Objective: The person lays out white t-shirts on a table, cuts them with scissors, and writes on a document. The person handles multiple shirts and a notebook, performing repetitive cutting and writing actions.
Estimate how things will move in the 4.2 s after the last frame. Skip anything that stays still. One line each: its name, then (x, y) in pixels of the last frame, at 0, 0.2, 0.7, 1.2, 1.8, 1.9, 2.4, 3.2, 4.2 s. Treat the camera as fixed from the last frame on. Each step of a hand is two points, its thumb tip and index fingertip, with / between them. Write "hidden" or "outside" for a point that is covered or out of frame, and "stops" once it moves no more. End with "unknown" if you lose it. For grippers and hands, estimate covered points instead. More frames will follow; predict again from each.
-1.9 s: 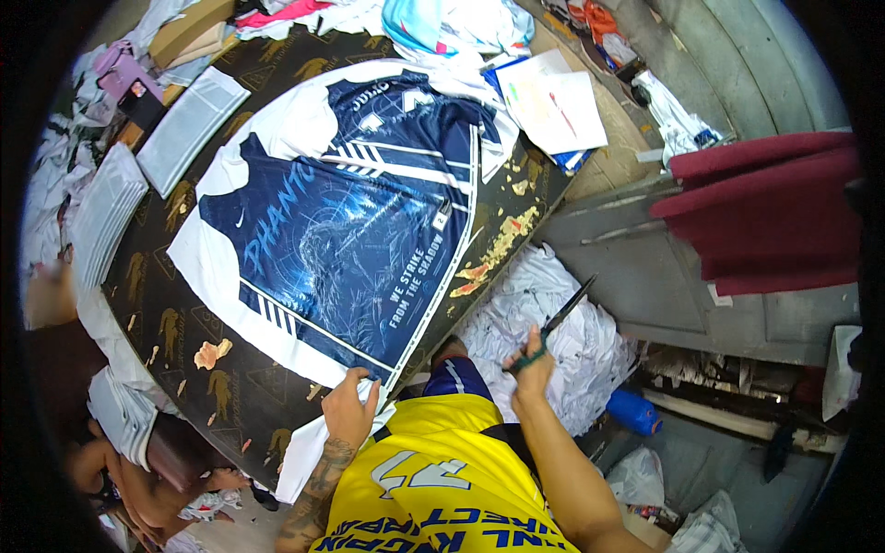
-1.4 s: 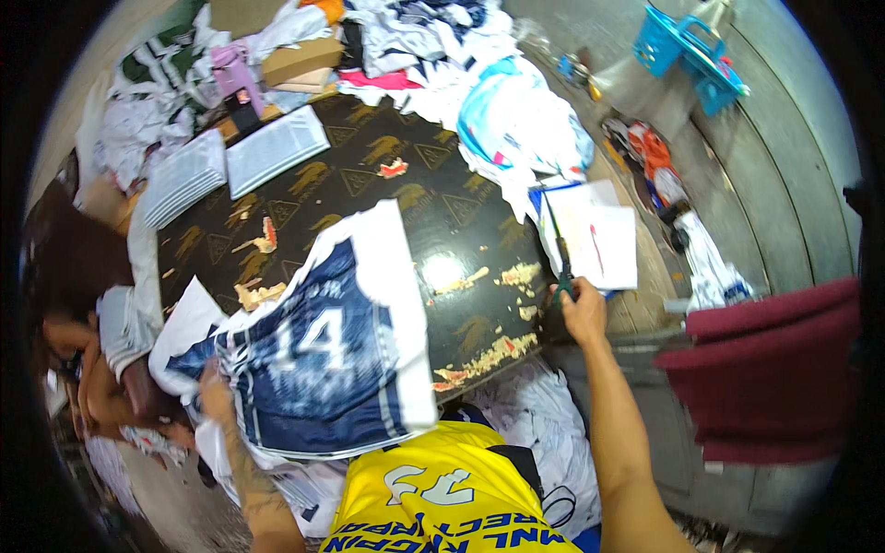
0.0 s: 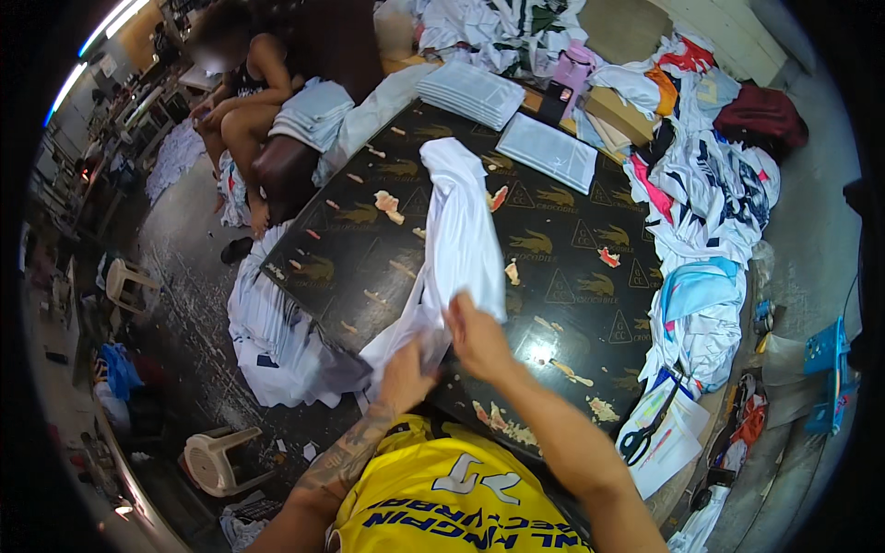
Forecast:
green-handled scissors: (650, 429) (650, 429) (650, 429) (650, 429) (650, 429) (650, 429) (647, 431) (515, 434) (481, 265)
white fabric with navy HALILI 1 jersey print: (449, 270) (444, 267) (294, 115) (396, 280) (411, 285) (446, 283) (463, 285) (445, 284) (416, 265)
left hand: (431, 374)/(409, 328) (290, 283)/(289, 271) (80, 207)/(76, 200) (285, 297)/(269, 270) (431, 179)/(416, 141) (449, 159)/(443, 127) (448, 418)/(451, 402) (473, 435)/(474, 429) (502, 426)/(514, 412)
right hand: (452, 324)/(459, 307) (539, 193)/(600, 146) (817, 131)/(826, 111) (547, 409)/(561, 362) (475, 377)/(504, 350) (554, 358)/(586, 334) (633, 442)/(637, 448) (500, 469)/(510, 478) (468, 292)/(494, 319)

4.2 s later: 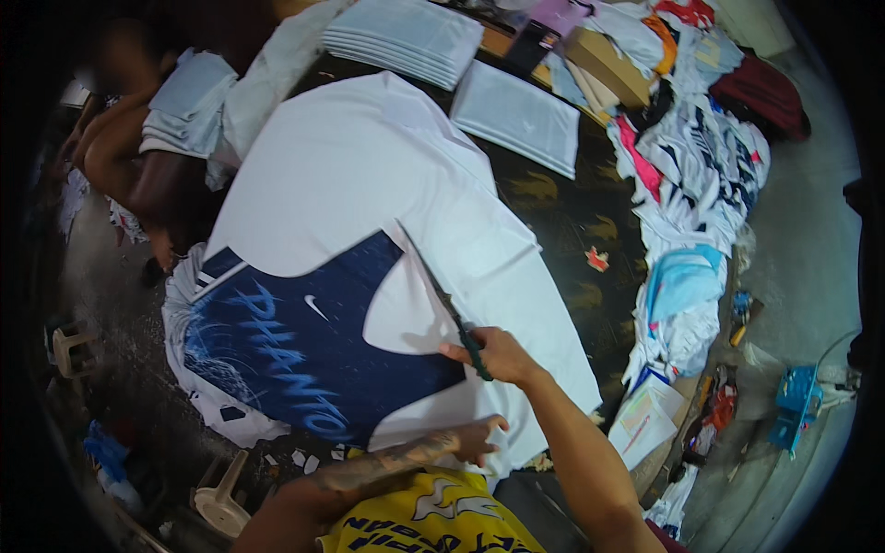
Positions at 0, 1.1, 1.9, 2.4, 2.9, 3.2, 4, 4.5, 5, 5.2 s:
green-handled scissors: (454, 315) (501, 364) (574, 422) stops
white fabric with navy HALILI 1 jersey print: (359, 283) (333, 324) (336, 306) (309, 310) (309, 310) (309, 310) (400, 309) (412, 298) (424, 274) (425, 279)
white fabric offcut: (526, 304) (497, 307) hidden hidden hidden hidden hidden hidden hidden hidden
left hand: (497, 453)/(502, 429) (333, 362)/(315, 337) (394, 214)/(376, 193) (454, 117)/(441, 106) (540, 176)/(530, 181) (492, 452)/(504, 422) (280, 271)/(224, 246) (283, 247)/(240, 203) (289, 208)/(260, 172) (235, 308)/(206, 282)
right hand: (443, 353)/(474, 362) (484, 400)/(502, 397) (560, 441)/(572, 442) (545, 406)/(575, 387) (509, 363)/(546, 341) (548, 384)/(568, 348) (464, 422)/(487, 385) (460, 413)/(497, 380) (509, 381)/(538, 343) (488, 423)/(516, 390)

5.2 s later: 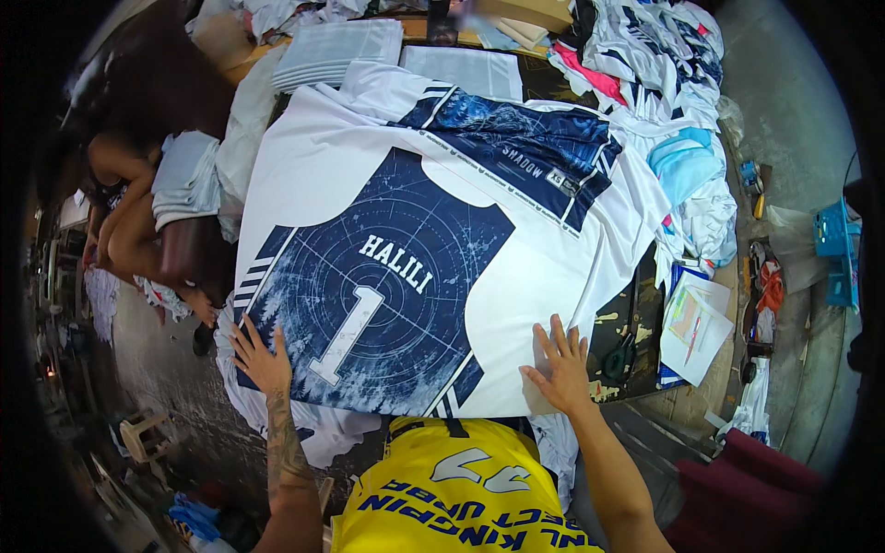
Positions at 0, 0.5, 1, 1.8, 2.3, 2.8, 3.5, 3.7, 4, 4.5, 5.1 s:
white fabric with navy HALILI 1 jersey print: (436, 249) (434, 237) (450, 237) stops
red pen: (691, 341) (691, 341) (689, 324) (744, 389) (765, 376) (754, 382) (701, 284) (693, 302) (695, 312) stops
printed paper sheets: (696, 332) (696, 332) (696, 332) (692, 352) (698, 376) (704, 393) (690, 319) stops
crumpled white and navy fabric: (664, 44) (664, 44) (664, 44) (664, 44) (664, 44) (664, 44) (664, 44) (664, 44) (664, 44) (648, 45) (636, 150)
left hand: (274, 325)/(242, 310) (300, 331)/(265, 323) (587, 328)/(595, 304) (657, 317)/(657, 305) (684, 378)/(691, 371) (689, 361)/(703, 338) (598, 241)/(588, 227) (536, 207)/(526, 175) (536, 213)/(511, 175) (551, 203)/(528, 163) (585, 139)/(596, 146)
right hand: (534, 365)/(551, 324) (614, 353)/(634, 331) (677, 329)/(682, 334) (737, 374)/(737, 370) (725, 393)/(743, 340) (739, 377)/(742, 365) (690, 298)/(693, 297) (685, 310)/(691, 306) (681, 149)/(720, 123) (656, 71)/(668, 63) (647, 140)/(656, 114)

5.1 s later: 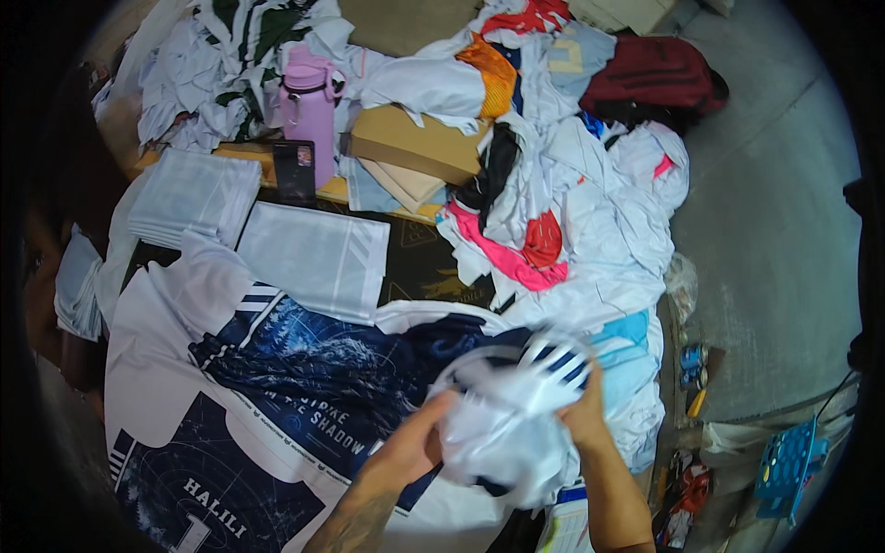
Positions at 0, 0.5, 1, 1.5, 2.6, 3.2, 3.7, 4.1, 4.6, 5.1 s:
white fabric with navy HALILI 1 jersey print: (290, 429) (297, 441) (283, 450) (283, 445) (319, 435) stops
red pen: (587, 526) (587, 526) (587, 526) (587, 526) (587, 526) outside outside outside outside outside
crumpled white and navy fabric: (512, 412) (402, 21) hidden hidden hidden hidden hidden hidden hidden hidden
left hand: (436, 395)/(461, 387) (212, 502)/(181, 477) (150, 515)/(125, 500) (174, 350)/(141, 314) outside (522, 539)/(515, 536) (525, 530)/(519, 523) (536, 537)/(541, 522) (538, 536)/(547, 512) (533, 539)/(550, 514)
right hand: (534, 394)/(568, 327) (475, 12)/outside outside (392, 510)/(413, 477) (569, 527)/(579, 525) (589, 552)/(594, 544) (549, 546)/(573, 532) (552, 538)/(573, 526) (545, 546)/(568, 533) (548, 552)/(570, 537)

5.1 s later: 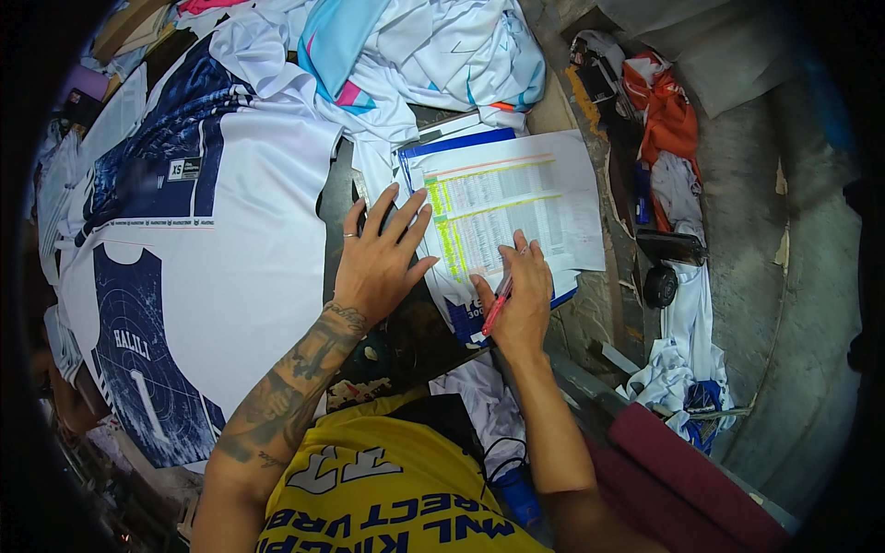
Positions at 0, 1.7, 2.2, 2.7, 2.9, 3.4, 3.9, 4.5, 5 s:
red pen: (496, 307) (499, 311) (499, 307) (532, 322) (513, 295) (511, 258) (513, 236) (513, 236) (526, 227)
left hand: (430, 260)/(427, 210) (422, 300)/(450, 277) (413, 318)/(449, 289) (412, 318)/(449, 290) (413, 318)/(450, 289) (413, 317)/(447, 290) (422, 315)/(447, 287) (424, 264)/(440, 225) (438, 287)/(439, 235)
right hand: (479, 280)/(505, 248) (477, 282)/(505, 250) (477, 279)/(505, 244) (489, 275)/(489, 260) (472, 268)/(469, 263) (462, 248)/(461, 248) (462, 225)/(461, 225) (463, 227)/(460, 222) (473, 216)/(471, 214)

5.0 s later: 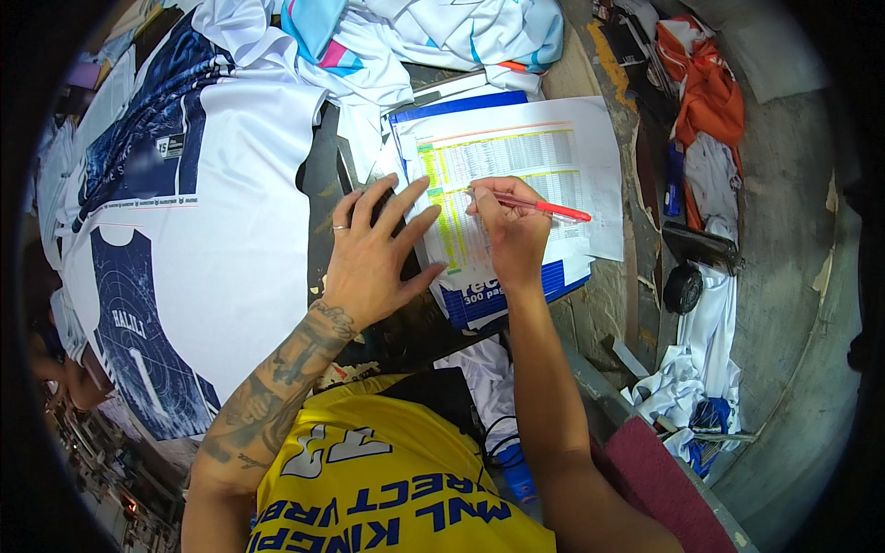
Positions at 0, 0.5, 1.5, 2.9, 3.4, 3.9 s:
red pen: (535, 206) (530, 223) (531, 257) (531, 245) (519, 227) (517, 208)
left hand: (433, 267)/(436, 210) (431, 268)/(420, 234) (405, 306)/(429, 241) unknown
right hand: (476, 189)/(474, 187) (472, 204)/(471, 196) (479, 238)/(477, 232) (478, 236)/(472, 235) (463, 215)/(458, 213) (459, 196)/(456, 192)

